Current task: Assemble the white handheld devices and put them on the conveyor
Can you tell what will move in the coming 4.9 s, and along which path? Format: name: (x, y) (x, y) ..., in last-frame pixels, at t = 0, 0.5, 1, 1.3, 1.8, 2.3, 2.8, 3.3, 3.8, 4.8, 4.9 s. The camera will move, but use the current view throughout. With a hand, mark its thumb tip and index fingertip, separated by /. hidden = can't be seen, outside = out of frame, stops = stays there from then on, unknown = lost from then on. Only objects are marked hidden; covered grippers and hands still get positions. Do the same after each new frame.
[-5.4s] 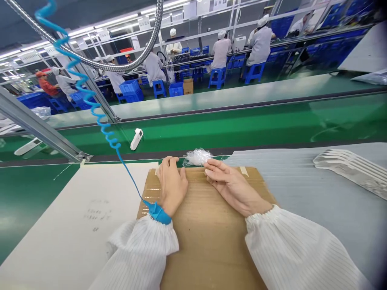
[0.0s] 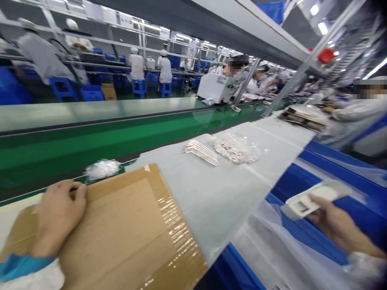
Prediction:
stack of white plastic covers: (314, 200) (185, 162) (182, 160) (179, 162) (171, 165) stops
white plastic front cover: hidden hidden hidden hidden (197, 193) (209, 195) (183, 168) (174, 175) stops
right hand: (295, 189)/(285, 189) (185, 165)/(188, 158) (186, 164)/(188, 155) (188, 167)/(189, 158) (205, 186)/(204, 192) (205, 193)/(210, 185) (189, 170)/(190, 168) (87, 192)/(96, 186) (100, 195)/(106, 177) stops

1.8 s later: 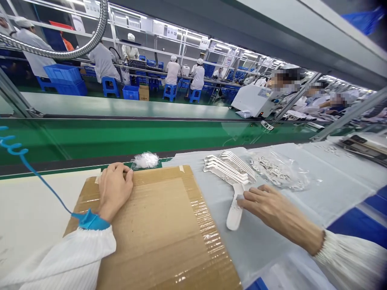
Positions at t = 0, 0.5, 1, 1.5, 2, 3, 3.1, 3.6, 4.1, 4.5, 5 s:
white plastic front cover: (235, 207) (249, 213) (221, 177) (223, 182) stops
right hand: (247, 203)/(243, 209) (244, 210)/(250, 203) (226, 181)/(227, 179) (152, 177)/(153, 173) (154, 182)/(157, 167) stops

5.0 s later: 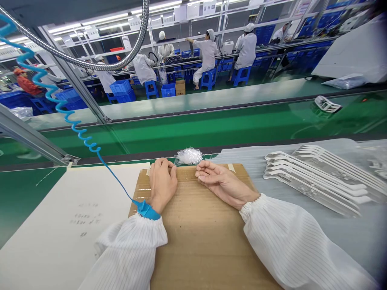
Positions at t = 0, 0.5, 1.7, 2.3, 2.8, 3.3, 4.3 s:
right hand: (200, 179)/(200, 167) (200, 179)/(201, 166) (199, 179)/(202, 167) (198, 177)/(201, 167) (200, 168)/(201, 169) (198, 176)/(201, 168) (198, 171)/(199, 168)

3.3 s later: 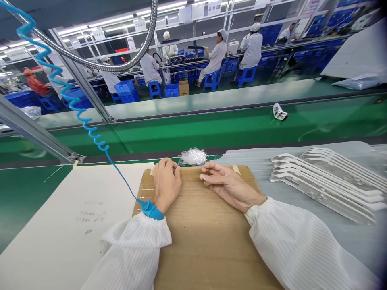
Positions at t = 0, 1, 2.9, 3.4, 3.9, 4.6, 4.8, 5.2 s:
white device body with circuit board: (279, 112) (279, 112) (279, 112) (279, 112) (279, 112) (205, 120) (205, 124) (204, 139)

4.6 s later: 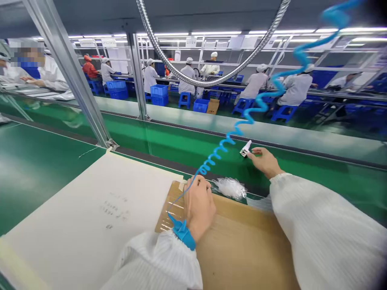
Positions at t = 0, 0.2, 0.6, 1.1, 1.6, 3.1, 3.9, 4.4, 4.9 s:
white device body with circuit board: (246, 148) (248, 154) (252, 174) (262, 232) (207, 188) (259, 220) (262, 206) (312, 246) (331, 259)
white plastic front cover: outside outside outside outside outside (378, 273) (269, 215) (298, 233) (291, 241)
left hand: (206, 189)/(211, 191) (207, 190)/(212, 191) (215, 184)/(216, 178) (256, 236)/(259, 228) (205, 186)/(209, 193) (244, 201)/(233, 198) (232, 198)/(230, 188) (265, 241)/(256, 216) (251, 218)/(245, 197)

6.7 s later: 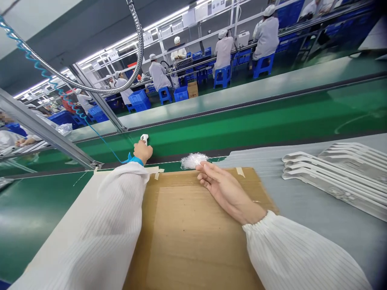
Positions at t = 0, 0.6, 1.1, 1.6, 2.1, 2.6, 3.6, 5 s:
white device body with circuit board: (144, 141) (129, 147) stops
white plastic front cover: (144, 141) (129, 147) stops
left hand: (153, 148)/(150, 142) (180, 173)/(182, 167) (175, 172)/(174, 165) stops
right hand: (203, 163)/(200, 165) (200, 174)/(203, 164) (198, 176)/(202, 165) (197, 178)/(203, 165) (201, 163)/(200, 168) (200, 165)/(199, 170) (198, 168)/(203, 175) (199, 168)/(206, 172)

